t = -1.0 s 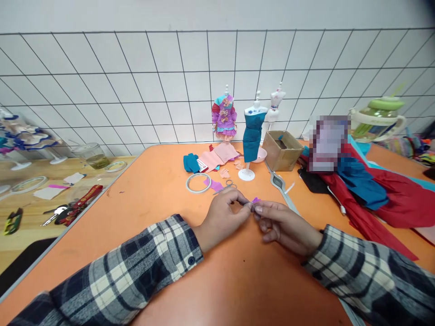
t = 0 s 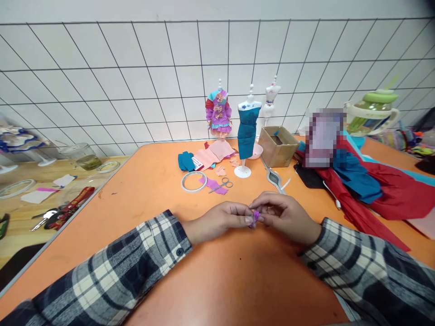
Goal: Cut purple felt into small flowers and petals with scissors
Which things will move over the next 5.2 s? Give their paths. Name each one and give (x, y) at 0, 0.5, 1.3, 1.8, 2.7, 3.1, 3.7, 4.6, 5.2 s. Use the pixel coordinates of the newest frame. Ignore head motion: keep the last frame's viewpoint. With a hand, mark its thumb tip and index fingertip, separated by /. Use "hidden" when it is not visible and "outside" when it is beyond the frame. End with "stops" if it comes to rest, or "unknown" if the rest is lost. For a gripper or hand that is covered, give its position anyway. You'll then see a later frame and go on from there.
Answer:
small purple felt flower: (255, 217) (253, 206) (253, 208) (252, 204) (247, 199) (246, 196) (254, 207) (226, 206) (215, 200)
small metal scissors: (222, 186) (222, 186) (222, 186) (222, 186) (222, 186) (222, 186) (222, 186) (222, 186) (233, 190)
left hand: (259, 222)/(256, 228) (251, 204)/(252, 210) (253, 207)/(252, 211) (247, 197)/(250, 209) (249, 204)/(248, 206) (246, 202)/(247, 202) (253, 204)/(254, 213) (226, 206)/(227, 205) (215, 200)/(215, 200)
right hand: (255, 216)/(251, 213) (253, 208)/(254, 207) (254, 205)/(254, 206) (254, 203)/(255, 207) (254, 207)/(245, 200) (264, 201)/(250, 190) (254, 201)/(253, 205) (264, 193)/(255, 190) (244, 192)/(241, 194)

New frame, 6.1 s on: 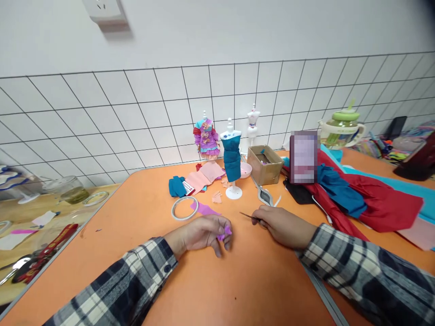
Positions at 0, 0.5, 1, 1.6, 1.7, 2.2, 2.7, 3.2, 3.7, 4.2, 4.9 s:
small purple felt flower: (225, 234) (236, 234) (238, 235) (238, 234) (238, 233) (239, 235) (239, 234) (239, 254) (241, 272) stops
small metal scissors: (251, 217) (250, 221) (253, 222) (251, 222) (254, 216) (248, 221) (247, 222) (276, 252) (269, 275) (266, 276) (267, 278)
left hand: (224, 233)/(228, 234) (236, 236)/(237, 236) (241, 236)/(241, 236) (240, 235)/(241, 234) (240, 235)/(241, 234) (242, 237)/(241, 237) (241, 237)/(240, 237) (242, 257)/(244, 259) (245, 278)/(246, 279) (243, 277)/(246, 280) (245, 281)/(246, 281)
right hand: (267, 222)/(256, 224) (242, 234)/(239, 226) (244, 234)/(243, 227) (243, 236)/(244, 233) (245, 231)/(244, 225) (240, 236)/(245, 237) (239, 240)/(244, 238) (282, 269)/(277, 266) (285, 298)/(274, 293) (280, 298)/(269, 291) (285, 307)/(273, 292)

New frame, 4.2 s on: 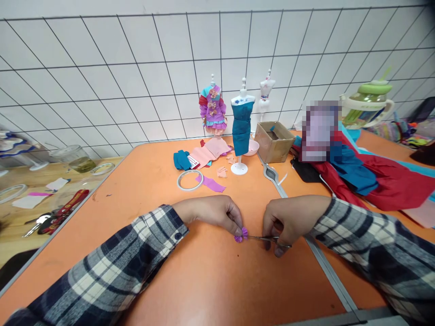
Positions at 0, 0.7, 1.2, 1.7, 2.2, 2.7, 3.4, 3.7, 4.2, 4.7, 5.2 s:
small purple felt flower: (242, 235) (242, 236) (241, 236) (242, 236) (244, 229) (240, 191) (245, 199) (243, 197) (242, 192) (243, 194) (240, 191)
small metal scissors: (266, 238) (267, 241) (268, 241) (269, 241) (270, 233) (257, 194) (251, 195) (250, 193) stops
left hand: (244, 239)/(247, 241) (246, 242)/(247, 242) (244, 241)/(248, 242) (244, 241)/(247, 242) (247, 234)/(248, 236) (239, 191)/(240, 195) (245, 201)/(245, 201) (243, 197)/(242, 200) (241, 194)/(243, 195) stops
right hand: (278, 257)/(267, 252) (282, 264)/(271, 253) (282, 265)/(271, 256) (281, 264)/(271, 255) (289, 259)/(270, 242) (252, 201)/(255, 193) (255, 196)/(254, 188) (255, 200)/(254, 192) (255, 193)/(259, 184) (255, 195)/(259, 190) (256, 194)/(258, 194)

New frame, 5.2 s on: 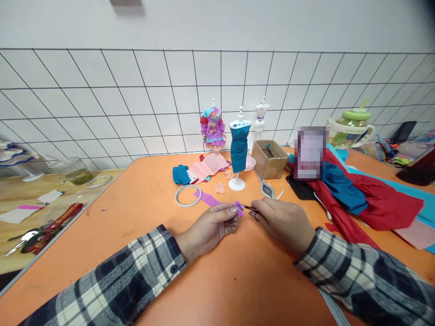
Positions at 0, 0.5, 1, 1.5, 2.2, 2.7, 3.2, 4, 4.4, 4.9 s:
small purple felt flower: (239, 209) (233, 203) (239, 206) (239, 209) (241, 212) (239, 226) stops
left hand: (238, 211)/(240, 211) (234, 204)/(235, 204) (241, 208)/(241, 208) (243, 214)/(242, 207) (247, 221)/(243, 223) (237, 228)/(236, 220) (239, 225)/(238, 223) stops
right hand: (253, 212)/(256, 212) (258, 216)/(261, 209) (245, 207)/(244, 208) (246, 211)/(246, 212) (243, 212)/(242, 216) (245, 224)/(245, 228) (246, 222)/(244, 220) (247, 222)/(245, 224) (246, 220)/(243, 222) (248, 224)/(246, 225)

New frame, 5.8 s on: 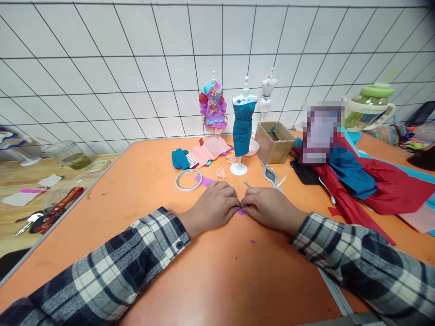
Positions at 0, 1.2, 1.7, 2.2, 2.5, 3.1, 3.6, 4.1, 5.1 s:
small purple felt flower: (241, 211) (243, 198) (237, 191) (239, 191) (240, 200) (242, 198) (237, 197) (235, 199) (239, 195)
left hand: (240, 208)/(238, 209) (243, 199)/(240, 198) (237, 191)/(233, 191) (245, 199)/(240, 194) (246, 205)/(239, 209) (243, 201)/(239, 201) (232, 193)/(230, 186) (239, 202)/(237, 203) (236, 195)/(236, 199)
right hand: (243, 208)/(244, 211) (242, 199)/(241, 202) (249, 189)/(241, 191) (244, 192)/(244, 194) (243, 199)/(241, 197) (243, 195)/(243, 198) (240, 192)/(238, 193) stops

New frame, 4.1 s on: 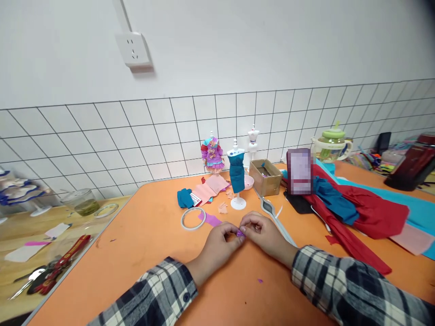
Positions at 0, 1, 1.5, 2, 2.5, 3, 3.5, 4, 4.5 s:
small purple felt flower: (240, 234) (243, 229) (237, 227) (240, 235) (241, 235) (240, 236) (242, 233) (238, 214) (237, 211)
left hand: (244, 236)/(242, 238) (240, 230)/(241, 234) (240, 225)/(238, 232) (245, 234)/(243, 240) (246, 238)/(242, 239) (246, 239)/(241, 241) (248, 241)/(247, 234) (226, 228)/(229, 221) (204, 207)/(206, 205)
right hand: (242, 228)/(241, 229) (244, 227)/(243, 229) (244, 220)/(242, 221) (246, 226)/(245, 227) (246, 230)/(246, 236) (244, 235)/(247, 239) (244, 231)/(248, 235) (240, 210)/(243, 215) (257, 223)/(253, 225)

